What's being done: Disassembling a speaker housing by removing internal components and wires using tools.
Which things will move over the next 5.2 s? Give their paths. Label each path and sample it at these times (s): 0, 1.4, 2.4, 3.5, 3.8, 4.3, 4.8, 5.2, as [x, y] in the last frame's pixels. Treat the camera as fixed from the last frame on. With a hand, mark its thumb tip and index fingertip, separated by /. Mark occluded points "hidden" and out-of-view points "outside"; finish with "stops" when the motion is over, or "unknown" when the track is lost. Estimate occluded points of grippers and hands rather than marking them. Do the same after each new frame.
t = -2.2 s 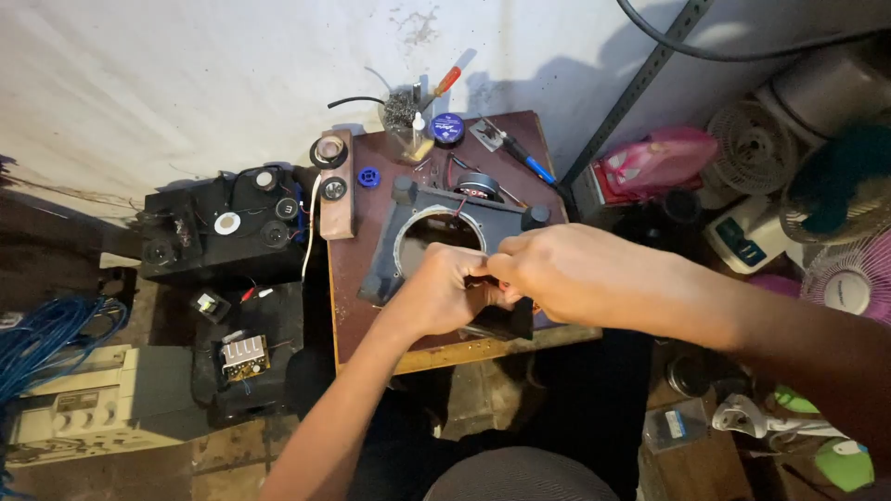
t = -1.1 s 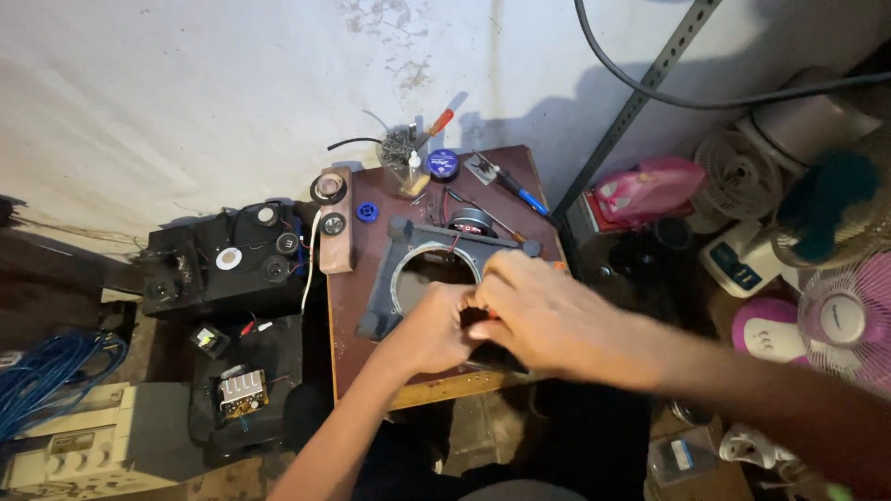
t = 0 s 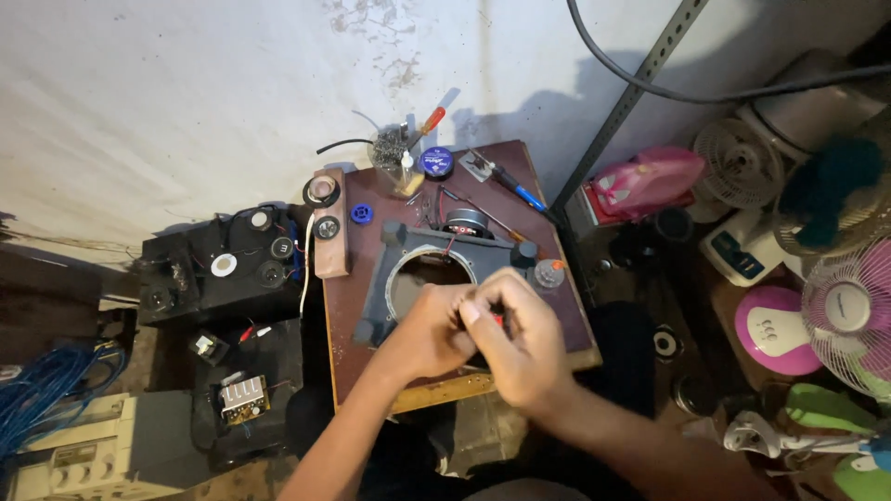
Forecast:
red-handled screwdriver: [496, 319] hidden [477, 323] [472, 311] [475, 310] [525, 269] [512, 261] [491, 255]
left hand: [474, 330]/[473, 334] [486, 337]/[468, 338] [491, 347]/[507, 286] [453, 329]/[468, 292] [460, 321]/[467, 288] [462, 296]/[458, 287] [471, 303]/[464, 293] [480, 285]/[488, 258]
right hand: [467, 300]/[477, 323] [452, 336]/[505, 352] [483, 343]/[480, 314] [476, 333]/[494, 314] [492, 347]/[502, 320] [525, 284]/[526, 273] [511, 269]/[516, 262] [512, 263]/[523, 263]

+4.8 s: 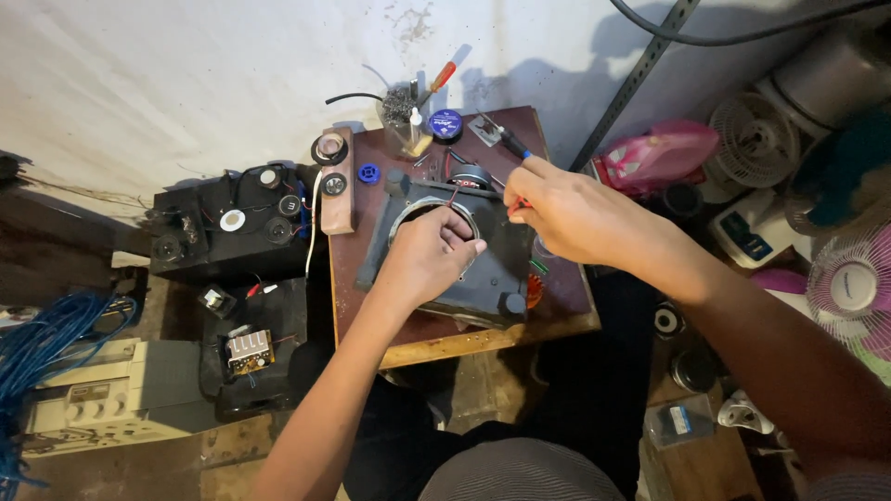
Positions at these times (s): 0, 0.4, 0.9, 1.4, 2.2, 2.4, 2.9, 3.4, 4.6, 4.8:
red-handled screwdriver: [518, 209] [497, 204] [513, 197] [479, 199] [480, 199] [477, 202] [482, 201] hidden [480, 204] [481, 203]
left hand: [475, 250]/[469, 241] [485, 232]/[494, 205] [494, 221]/[495, 221] [490, 214]/[494, 221] [496, 213]/[483, 225] [505, 214]/[496, 214] [503, 209]/[493, 215] [501, 218]/[484, 219] [492, 212]/[483, 225] [504, 213]/[494, 220]
right hand: [516, 217]/[521, 210] [518, 213]/[529, 213] [477, 181]/[482, 165] [485, 168]/[499, 207] [477, 157]/[501, 197] [461, 191]/[514, 205] [484, 142]/[494, 193] [453, 169]/[482, 203] [484, 147]/[486, 190] [470, 148]/[501, 197]

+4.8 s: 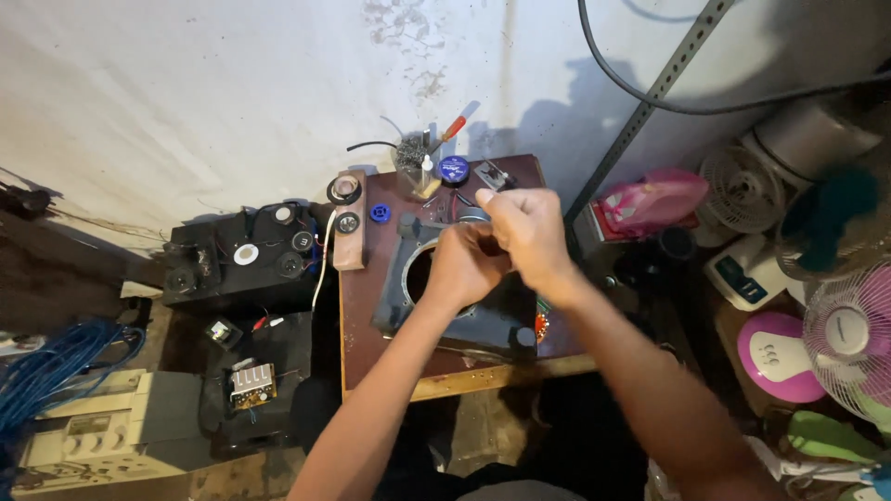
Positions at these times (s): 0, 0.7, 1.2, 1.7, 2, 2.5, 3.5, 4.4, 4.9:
right hand: [482, 196]/[510, 240] [475, 200]/[516, 246] [490, 189]/[505, 235] [480, 206]/[489, 237] [474, 217]/[521, 251] [488, 193]/[499, 233] [505, 257]/[500, 247] [519, 259]/[514, 245] [494, 257]/[521, 234]

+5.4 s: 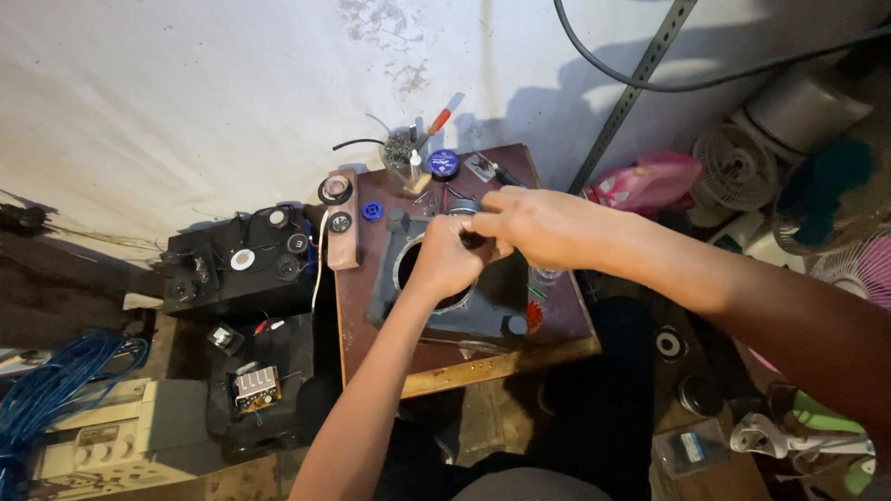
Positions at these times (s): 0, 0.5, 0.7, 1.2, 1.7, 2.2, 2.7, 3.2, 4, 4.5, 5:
red-handled screwdriver: [480, 242] [483, 243] [479, 238] [503, 235] [497, 237] [494, 233] [490, 231] [494, 227] [495, 237] [493, 238] [501, 236]
left hand: [497, 244]/[498, 248] [493, 245]/[500, 247] [498, 237]/[508, 231] [509, 248]/[508, 245] [509, 249]/[506, 231] [516, 240]/[511, 230] [506, 237]/[516, 235] [504, 239]/[514, 234] [488, 248]/[479, 268] [510, 228]/[470, 248] [514, 240]/[481, 255]
right hand: [502, 246]/[494, 235] [507, 255]/[495, 235] [499, 248]/[510, 219] [513, 251]/[503, 229] [518, 245]/[503, 231] [505, 236]/[516, 222] [506, 232]/[518, 215] [500, 227]/[515, 207] [504, 235]/[526, 235] [499, 252]/[503, 236] [500, 246]/[519, 228]

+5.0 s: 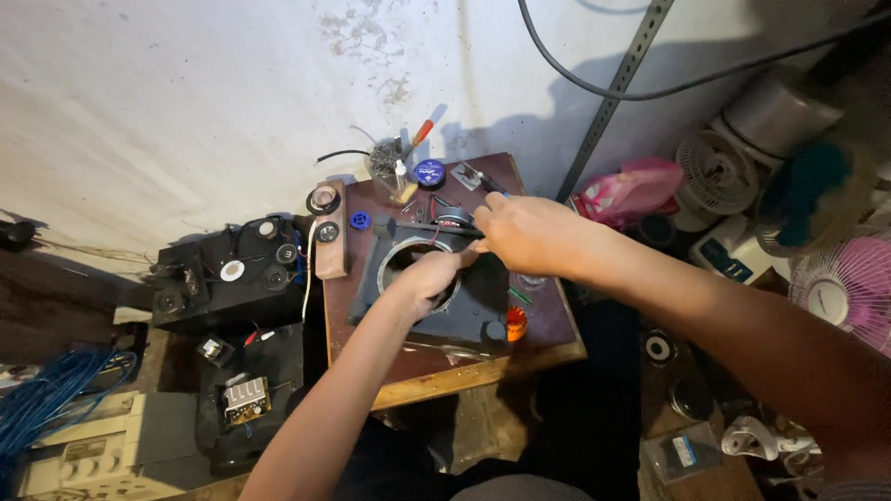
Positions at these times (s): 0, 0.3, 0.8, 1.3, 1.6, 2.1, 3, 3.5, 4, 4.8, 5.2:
left hand: [493, 246]/[464, 261] [491, 254]/[469, 265] [489, 250]/[466, 261] [485, 253]/[464, 261] [483, 251]/[460, 262] [480, 254]/[464, 262] [478, 251]/[460, 265] [476, 247]/[458, 260] [475, 256]/[461, 271] [482, 250]/[466, 257] [487, 251]/[473, 260]
right hand: [481, 252]/[499, 234] [475, 253]/[481, 239] [477, 253]/[472, 241] [484, 258]/[491, 234] [488, 258]/[485, 227] [476, 250]/[493, 227] [488, 248]/[492, 235] [478, 249]/[487, 234] [478, 257]/[490, 230] [472, 262]/[484, 236] [477, 254]/[482, 243]

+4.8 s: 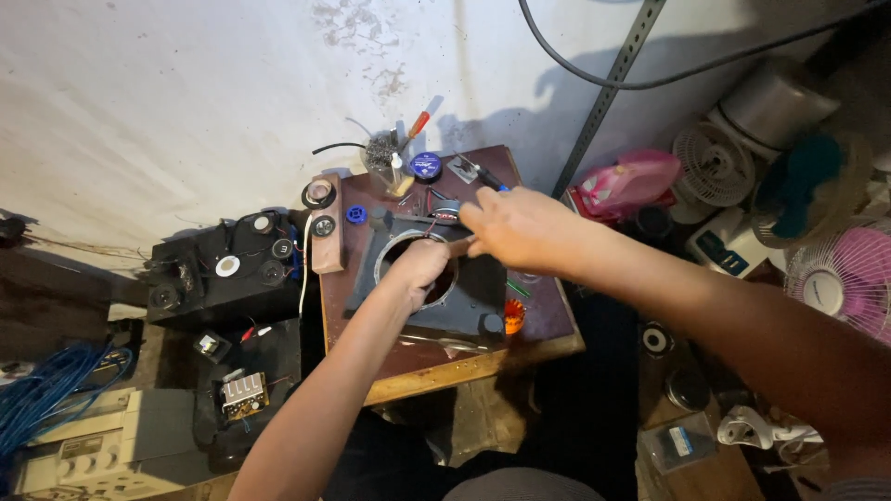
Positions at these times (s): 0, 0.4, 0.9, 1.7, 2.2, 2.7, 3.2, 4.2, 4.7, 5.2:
left hand: [479, 243]/[463, 249] [485, 244]/[470, 252] [479, 248]/[461, 256] [478, 245]/[460, 257] [480, 246]/[464, 257] [480, 243]/[460, 255] [479, 246]/[464, 256] [489, 235]/[479, 228] [483, 239]/[487, 238] [487, 236]/[490, 230]
right hand: [469, 254]/[482, 228] [474, 246]/[480, 235] [471, 253]/[479, 220] [473, 241]/[489, 224] [489, 239]/[495, 226] [475, 247]/[490, 226] [467, 228]/[489, 217] [469, 217]/[444, 187] [458, 219]/[447, 185] [456, 213]/[449, 181]

